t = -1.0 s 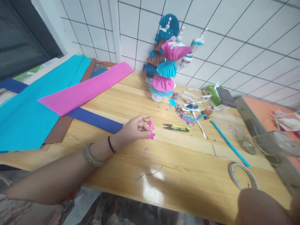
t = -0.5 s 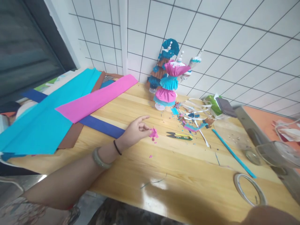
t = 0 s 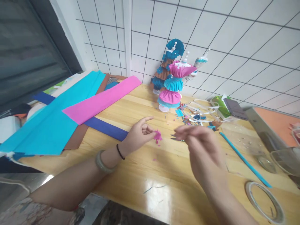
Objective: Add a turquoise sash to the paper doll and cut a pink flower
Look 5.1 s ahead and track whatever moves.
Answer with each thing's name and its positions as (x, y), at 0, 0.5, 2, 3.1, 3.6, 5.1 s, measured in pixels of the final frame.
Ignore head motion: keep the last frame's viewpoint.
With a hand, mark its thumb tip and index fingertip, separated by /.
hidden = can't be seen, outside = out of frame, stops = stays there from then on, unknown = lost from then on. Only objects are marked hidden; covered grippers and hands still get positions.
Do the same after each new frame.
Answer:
small pink paper flower cutout: (158, 136) (159, 139) (159, 140) (158, 140) (158, 141) (177, 132)
left hand: (158, 134)/(153, 118) (160, 140)/(157, 124) (161, 141)/(159, 127) (160, 141)/(158, 127) (161, 142)/(158, 128) (181, 133)/(174, 135)

